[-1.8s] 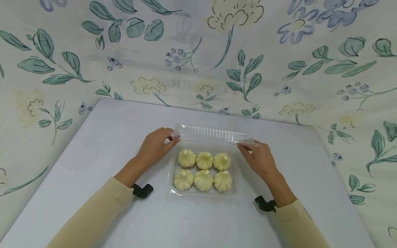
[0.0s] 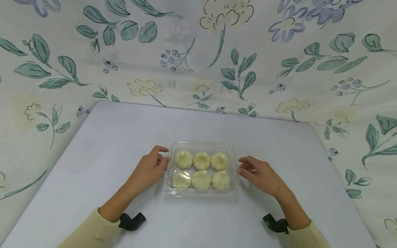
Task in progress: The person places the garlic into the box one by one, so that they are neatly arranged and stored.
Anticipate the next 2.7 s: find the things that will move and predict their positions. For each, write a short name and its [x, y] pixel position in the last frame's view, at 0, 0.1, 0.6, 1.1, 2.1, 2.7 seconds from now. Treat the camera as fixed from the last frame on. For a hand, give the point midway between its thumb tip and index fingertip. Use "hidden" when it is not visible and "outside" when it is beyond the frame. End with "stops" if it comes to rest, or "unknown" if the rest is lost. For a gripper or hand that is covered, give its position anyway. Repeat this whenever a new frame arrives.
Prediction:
left hand: [164, 155] [165, 154] [164, 152] [163, 154] [161, 190] [164, 190]
right hand: [234, 166] [234, 169] [234, 175] [233, 178] [233, 188] [234, 189]

